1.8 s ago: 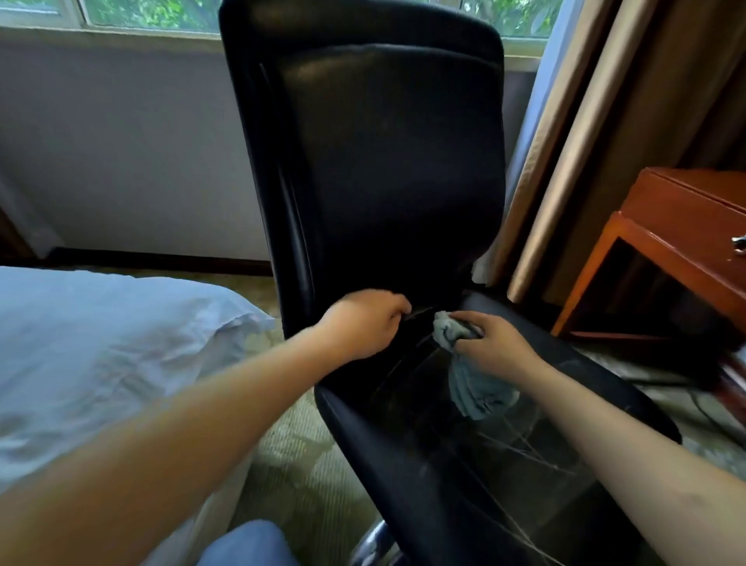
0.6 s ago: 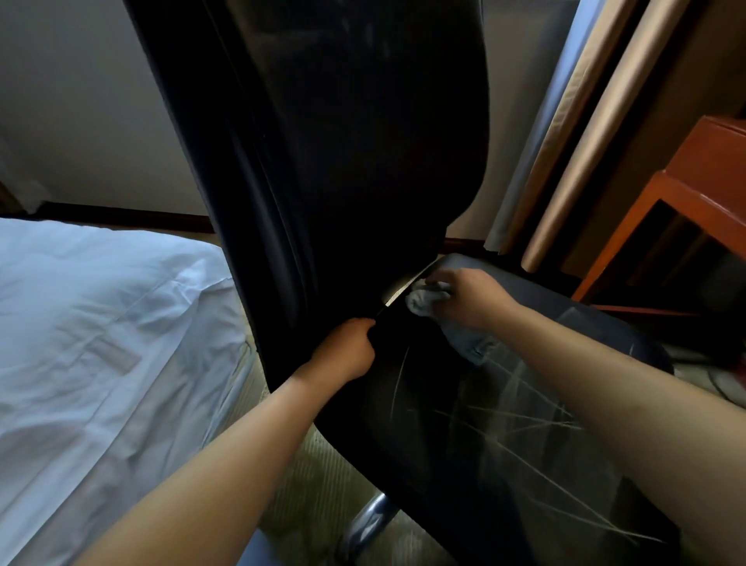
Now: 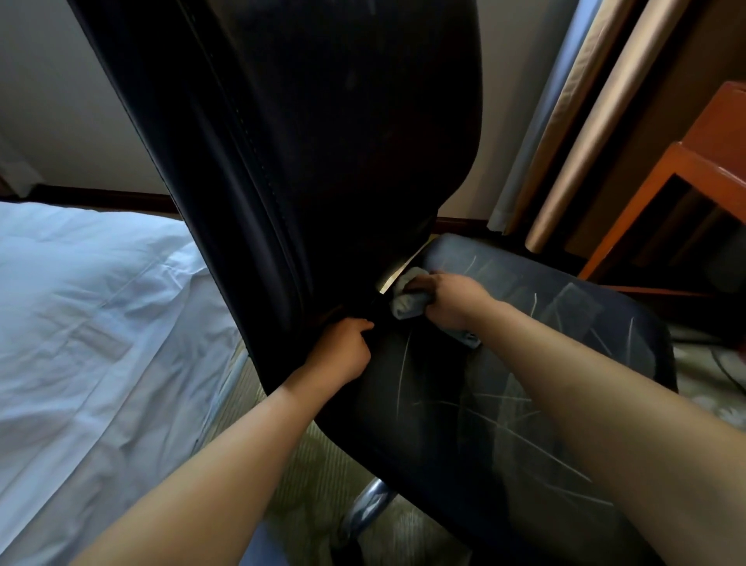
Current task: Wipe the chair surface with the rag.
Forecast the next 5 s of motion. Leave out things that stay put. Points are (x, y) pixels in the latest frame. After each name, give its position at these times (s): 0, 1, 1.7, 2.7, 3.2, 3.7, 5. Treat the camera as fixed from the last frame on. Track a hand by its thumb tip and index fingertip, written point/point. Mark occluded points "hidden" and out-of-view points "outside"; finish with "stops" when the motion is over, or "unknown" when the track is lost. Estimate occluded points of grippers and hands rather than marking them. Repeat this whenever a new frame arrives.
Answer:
light blue-green rag: (422, 303) (409, 311) (367, 440) (446, 256) (435, 300) (457, 252) (477, 249)
black leather swivel chair: (425, 333) (421, 340) (417, 339) (417, 333) (410, 335) (413, 328) (414, 329)
left hand: (358, 338)/(370, 319) (367, 310)/(362, 315) (367, 315)/(360, 334) (404, 319)/(394, 301) (399, 329)/(394, 308) (406, 308)/(392, 306) (409, 309)/(397, 310)
right hand: (424, 307)/(403, 290) (409, 325)/(402, 300) (395, 445)/(348, 427) (451, 262)/(444, 241) (424, 313)/(428, 287) (449, 257)/(461, 241) (468, 251)/(480, 240)

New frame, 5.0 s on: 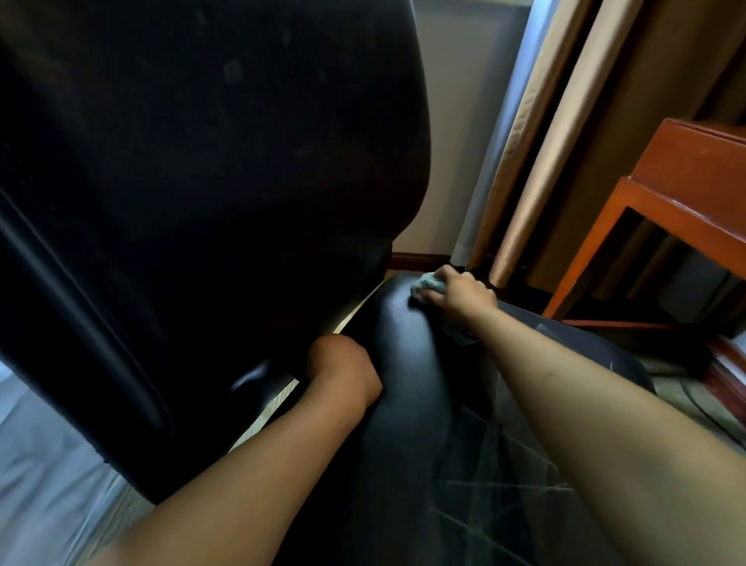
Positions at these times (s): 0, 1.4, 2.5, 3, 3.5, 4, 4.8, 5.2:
light blue-green rag: (434, 289) (509, 327) (466, 424) (527, 335) (527, 318) (551, 414) (549, 325) (566, 374)
black leather swivel chair: (361, 391) (368, 382) (370, 384) (377, 381) (380, 385) stops
left hand: (354, 366)/(341, 366) (404, 338)/(402, 340) (405, 348)/(399, 340) (451, 359)/(402, 342) (448, 357)/(404, 328) (452, 357)/(407, 323) (450, 357)/(407, 323) (451, 356)/(420, 326)
right hand: (423, 292)/(437, 279) (495, 334)/(503, 314) (452, 443)/(442, 406) (516, 339)/(523, 324) (520, 322)/(528, 311) (539, 426)/(534, 392) (544, 327)/(554, 318) (554, 379)/(558, 358)

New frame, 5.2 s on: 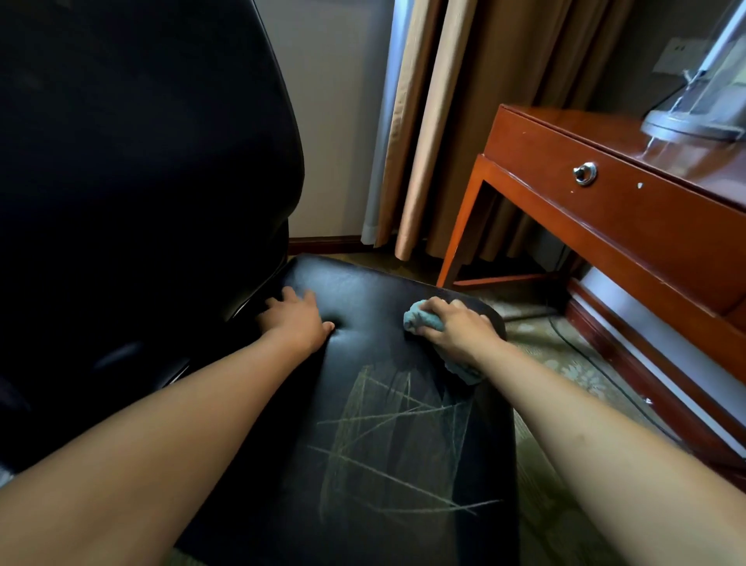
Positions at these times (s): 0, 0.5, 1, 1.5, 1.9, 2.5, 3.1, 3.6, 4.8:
light blue-green rag: (427, 323) (461, 318) (455, 293) (477, 357) (480, 326) (411, 279) (467, 313) (476, 386) (504, 347)
black leather swivel chair: (274, 356) (282, 359) (284, 361) (290, 354) (296, 353) (287, 360) (294, 356) stops
left hand: (332, 323)/(306, 301) (398, 319)/(394, 320) (396, 319)/(391, 317) (402, 325)/(396, 321) (406, 328)/(398, 316) (405, 329)/(394, 324) (404, 328)/(399, 320) (408, 329)/(399, 324) (408, 329)/(400, 317)
right hand: (417, 328)/(422, 312) (449, 324)/(457, 309) (449, 290)/(456, 281) (464, 365)/(467, 344) (467, 325)/(475, 311) (403, 282)/(409, 273) (452, 316)/(458, 301) (462, 394)/(463, 366) (495, 338)/(506, 328)

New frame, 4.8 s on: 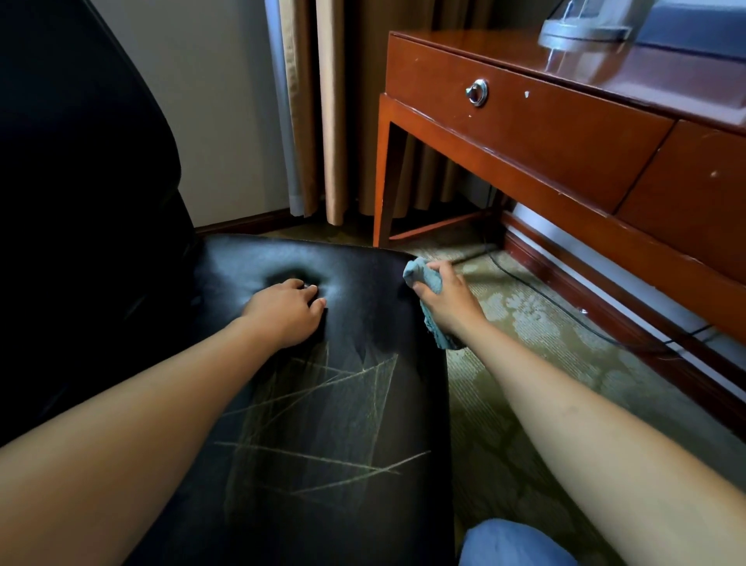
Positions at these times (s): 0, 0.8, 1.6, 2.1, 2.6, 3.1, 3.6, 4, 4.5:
light blue-green rag: (428, 292) (404, 330) (395, 313) (386, 297) (400, 339) (407, 402) (383, 329) (356, 295) (363, 403)
black leather swivel chair: (204, 350) (189, 355) (160, 382) (158, 376) (169, 378) (154, 376) (150, 379) (143, 385) (150, 381)
left hand: (322, 294)/(316, 284) (317, 291)/(309, 286) (287, 282)/(286, 281) (289, 282)/(280, 280) (295, 285)/(288, 280) (301, 301)/(293, 308) (269, 327)/(266, 341) (265, 326)/(262, 345) (269, 333)/(269, 336)
right hand: (417, 284)/(427, 272) (391, 334)/(398, 310) (379, 322)/(382, 304) (370, 304)/(375, 283) (386, 350)/(388, 326) (398, 423)/(384, 383) (367, 344)/(364, 311) (348, 306)/(345, 282) (358, 423)/(341, 387)

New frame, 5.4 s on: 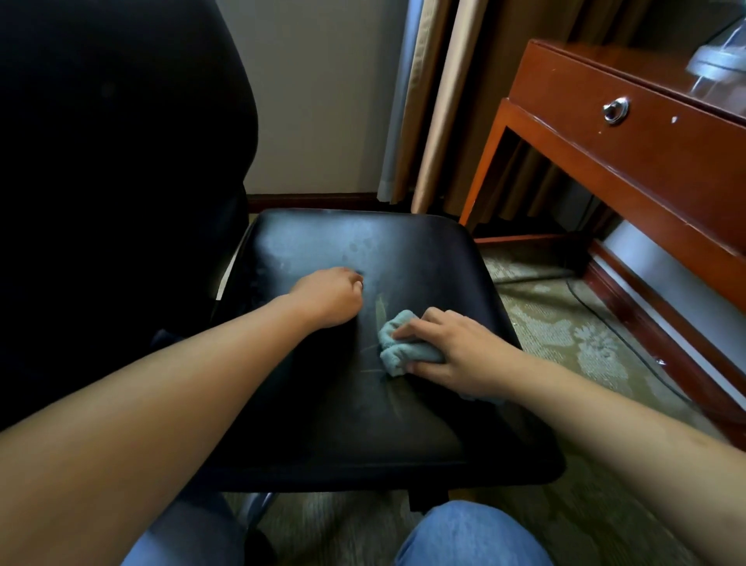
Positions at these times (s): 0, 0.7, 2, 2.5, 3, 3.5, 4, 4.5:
light blue-green rag: (408, 349) (383, 245) (349, 249) (323, 371) (315, 328) (298, 359) (323, 425) (318, 362)
left hand: (355, 283)/(357, 289) (331, 298)/(345, 281) (269, 283)/(276, 272) (310, 292)/(277, 268) (290, 304)/(285, 275) (303, 309)/(282, 286) (321, 318)/(283, 277) (326, 321)/(278, 272)
right hand: (408, 366)/(397, 335) (378, 250)/(384, 234) (339, 256)/(342, 239) (320, 390)/(305, 358) (305, 339)/(296, 307) (294, 376)/(286, 341) (327, 449)/(309, 408) (317, 376)/(308, 339)

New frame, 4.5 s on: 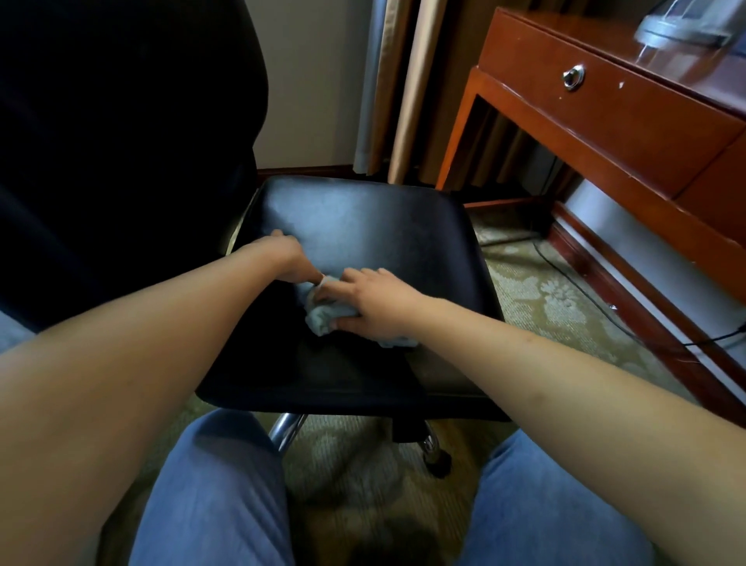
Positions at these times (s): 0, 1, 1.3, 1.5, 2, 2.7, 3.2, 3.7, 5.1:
light blue-green rag: (329, 310) (305, 364) (265, 362) (320, 380) (450, 308) (396, 361) (478, 327) (479, 345) (509, 336)
black leather swivel chair: (262, 263) (255, 262) (252, 261) (251, 262) (250, 264) (253, 258) (258, 264) (270, 273) (305, 274)
left hand: (329, 279)/(278, 238) (321, 279)/(286, 231) (321, 279)/(286, 229) (318, 279)/(282, 226) (321, 277)/(282, 237) (323, 278)/(280, 235) (363, 271)/(356, 253) (447, 302)/(437, 268) (440, 316)/(437, 274)
right hand: (330, 322)/(317, 292) (315, 379)/(292, 350) (275, 380)/(251, 348) (328, 399)/(304, 369) (434, 317)/(432, 287) (391, 377)/(380, 345) (462, 334)/(464, 303) (473, 358)/(467, 326) (494, 335)/(503, 312)

